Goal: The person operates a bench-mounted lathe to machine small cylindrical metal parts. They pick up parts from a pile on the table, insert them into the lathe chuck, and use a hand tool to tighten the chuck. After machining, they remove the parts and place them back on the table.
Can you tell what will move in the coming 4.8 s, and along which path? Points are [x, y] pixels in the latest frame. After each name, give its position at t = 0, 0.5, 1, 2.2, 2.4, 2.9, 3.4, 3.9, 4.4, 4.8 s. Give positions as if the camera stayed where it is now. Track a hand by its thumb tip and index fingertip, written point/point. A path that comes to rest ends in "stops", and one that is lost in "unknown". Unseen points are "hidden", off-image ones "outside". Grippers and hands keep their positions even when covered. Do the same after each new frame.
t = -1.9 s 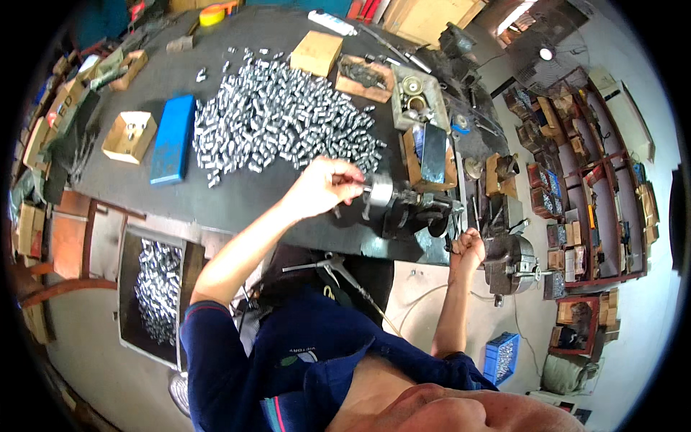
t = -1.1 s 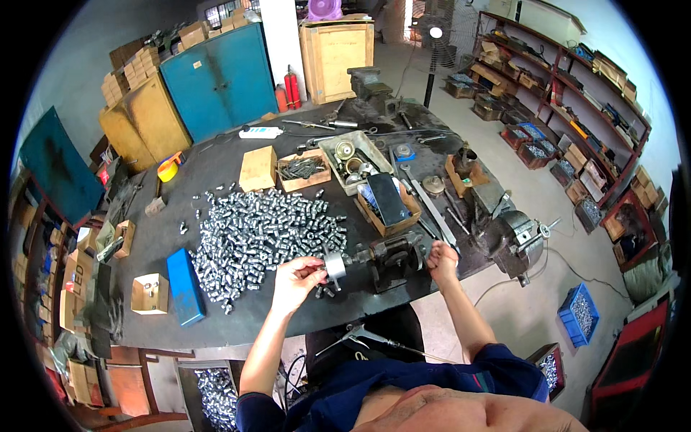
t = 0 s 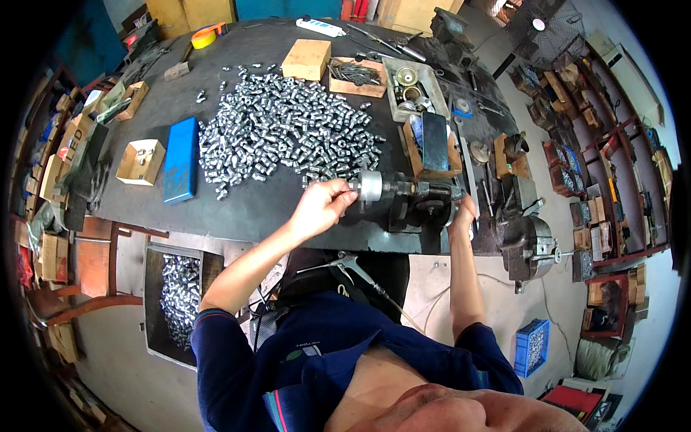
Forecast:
lathe crank handle: [458, 205] [458, 209] [450, 198] [468, 225] [456, 224] stops
small cylindrical metal part: hidden hidden hidden hidden hidden [328, 206] [349, 260] [356, 268] [357, 182] [359, 184]
left hand: [354, 192]/[347, 203] [357, 179]/[353, 196] [349, 173]/[347, 198] [174, 263]/[178, 277] [183, 256]/[181, 257] [329, 216]/[321, 208] [341, 256]/[343, 252] [349, 264]/[351, 257] [352, 186]/[354, 180] [355, 187]/[356, 181]
right hand: [464, 191]/[457, 192] [465, 199]/[460, 202] [459, 184]/[453, 184] [497, 215]/[490, 212] [475, 217]/[469, 216] [469, 210]/[463, 209] [470, 212]/[465, 210] [470, 212]/[465, 210] [469, 213]/[465, 210] [474, 215]/[470, 214]

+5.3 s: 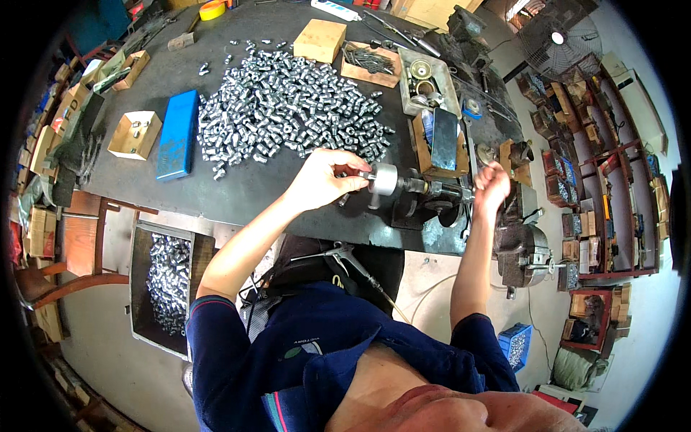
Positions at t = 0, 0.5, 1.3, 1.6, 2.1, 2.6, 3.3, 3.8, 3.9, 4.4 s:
lathe crank handle: [474, 192] [463, 225] [459, 224] [466, 191] [456, 223] [460, 219] [455, 216] [460, 217] [459, 217] [461, 226]
small cylindrical metal part: hidden hidden hidden hidden hidden hidden [334, 184] [366, 177] stops
left hand: [365, 182]/[369, 171] [368, 178]/[369, 173] [362, 161]/[360, 191] [366, 161]/[361, 188] [360, 171]/[354, 189] [167, 261]/[161, 265] [340, 207]/[341, 200] [358, 179]/[363, 170] [361, 177]/[364, 170] [363, 174]/[366, 173]
right hand: [496, 167]/[490, 166] [483, 221]/[479, 218] [478, 217]/[474, 216] [480, 172]/[474, 169] [478, 219]/[474, 218] [471, 210]/[467, 207] [467, 212]/[464, 209] [472, 214]/[467, 211] [472, 213]/[468, 210] [482, 223]/[477, 221]

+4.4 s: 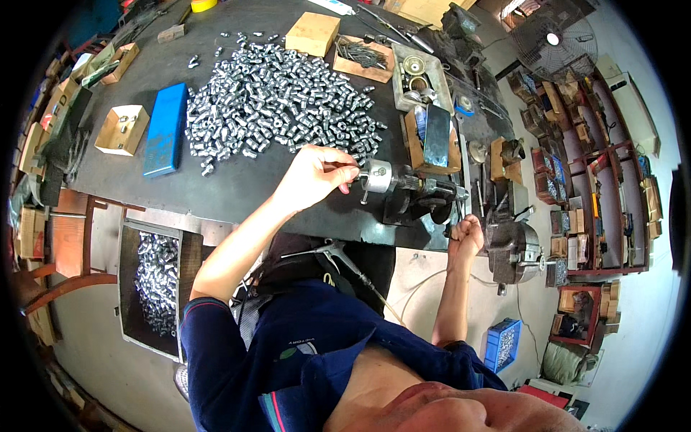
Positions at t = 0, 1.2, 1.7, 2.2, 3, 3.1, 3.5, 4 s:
lathe crank handle: [452, 222] [463, 186] [454, 221] [473, 212] [451, 193] [453, 184] [465, 219] [448, 210]
small cylindrical metal part: [361, 172] [362, 171] [362, 172] [361, 172] [358, 171] [355, 170] [353, 172] [222, 184]
left hand: [356, 170]/[359, 169] [358, 176]/[360, 167] [361, 178]/[363, 168] [360, 178]/[362, 169] [358, 161]/[349, 182] [356, 162]/[347, 182] [351, 161]/[346, 181] [212, 181]/[217, 194]
right hand: [473, 220]/[469, 218] [482, 163]/[477, 161] [472, 215]/[468, 214] [499, 195]/[495, 193] [460, 180]/[455, 178] [466, 169]/[462, 167] [489, 220]/[487, 217] [460, 201]/[455, 199]

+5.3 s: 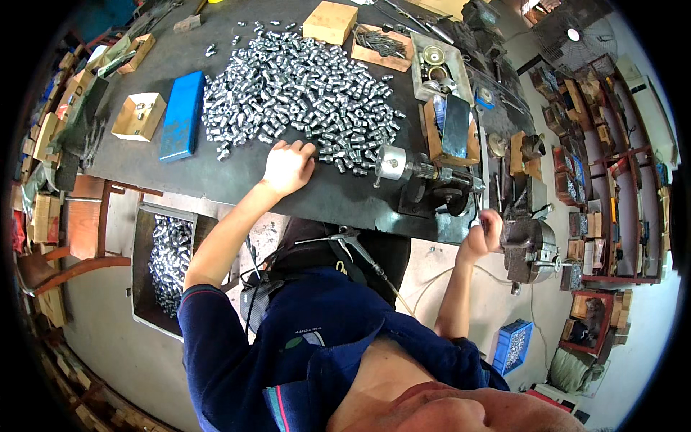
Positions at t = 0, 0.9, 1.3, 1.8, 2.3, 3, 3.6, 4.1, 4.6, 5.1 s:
lathe crank handle: [475, 214] [476, 204] [476, 204] [476, 204] [476, 204] [476, 204] [468, 209] [470, 218] [479, 181] [475, 217]
small cylindrical metal part: hidden [306, 156] [307, 153] [291, 162] [294, 172] [341, 164] [377, 159] stops
left hand: [310, 160]/[308, 154] [304, 158]/[305, 154] [301, 154]/[305, 149] [285, 156]/[288, 154] [288, 168]/[289, 166] [333, 163]/[338, 157] [371, 154]/[375, 152] [373, 159]/[378, 154] [375, 165]/[378, 156] [375, 165]/[379, 154]
right hand: [477, 225]/[481, 214] [355, 234]/[341, 203] [348, 261]/[330, 240] [350, 278]/[328, 266] [314, 262]/[299, 238] [375, 268]/[362, 248] [485, 215]/[480, 206] [499, 219]/[496, 212] [499, 159]/[494, 156] [502, 214]/[497, 208]

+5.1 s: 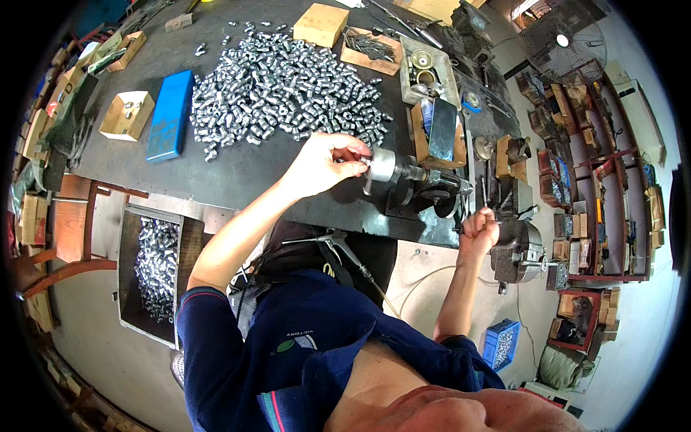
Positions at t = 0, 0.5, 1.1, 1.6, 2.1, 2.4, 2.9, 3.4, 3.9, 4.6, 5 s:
lathe crank handle: [462, 219] [455, 217] [475, 199] [463, 194] [476, 202] [462, 219] [451, 214] [452, 213] [465, 218] [460, 199] [470, 218]
small cylindrical metal part: [366, 161] [366, 161] [363, 160] [343, 157] hidden hidden hidden hidden hidden hidden hidden
small cylindrical metal part: hidden hidden hidden hidden hidden hidden [321, 156] [366, 160] stops
left hand: [364, 167]/[368, 157] [364, 162]/[364, 160] [361, 153]/[354, 171] [337, 144]/[333, 164] [154, 227]/[154, 238] [227, 185]/[226, 177] [315, 167]/[313, 161] [359, 164]/[366, 156] [361, 168]/[370, 157] [363, 165]/[366, 159] [366, 164]/[368, 158]
right hand: [489, 216]/[484, 210] [476, 209]/[470, 205] [506, 187]/[502, 182] [467, 182]/[461, 177] [507, 197]/[503, 190] [490, 220]/[485, 215] [472, 211]/[467, 207] [472, 211]/[468, 208] [495, 211]/[488, 206] [468, 192]/[463, 189] [497, 210]/[492, 206]

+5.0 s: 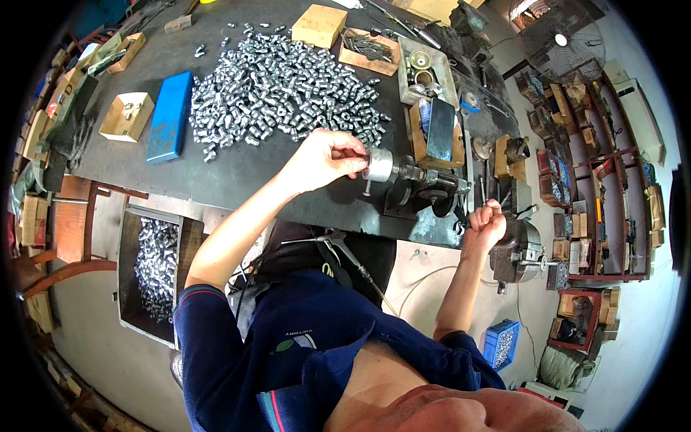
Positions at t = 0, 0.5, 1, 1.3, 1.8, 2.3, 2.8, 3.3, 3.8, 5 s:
lathe crank handle: [468, 217] [464, 189] [471, 209] [454, 208] [473, 191] [455, 219] [452, 210] [454, 209] [458, 218] [459, 199]
small cylindrical metal part: [365, 161] [363, 161] [361, 162] [360, 162] [181, 209] hidden hidden hidden hidden hidden
small cylindrical metal part: hidden hidden hidden hidden hidden hidden [314, 153] [362, 164] stops
left hand: [363, 164]/[365, 159] [363, 154]/[361, 164] [359, 150]/[351, 173] [355, 148]/[349, 170] [175, 205]/[179, 223] [275, 165]/[276, 161] [310, 161]/[307, 154] [354, 163]/[360, 155] [353, 165]/[361, 156] [362, 149]/[354, 173]
right hand: [495, 209]/[490, 205] [463, 177]/[459, 173] [505, 202]/[499, 197] [468, 198]/[462, 194] [503, 186]/[500, 179] [479, 216]/[472, 210] [465, 204]/[460, 198] [465, 205]/[462, 199] [482, 216]/[477, 209] [463, 192]/[459, 190]

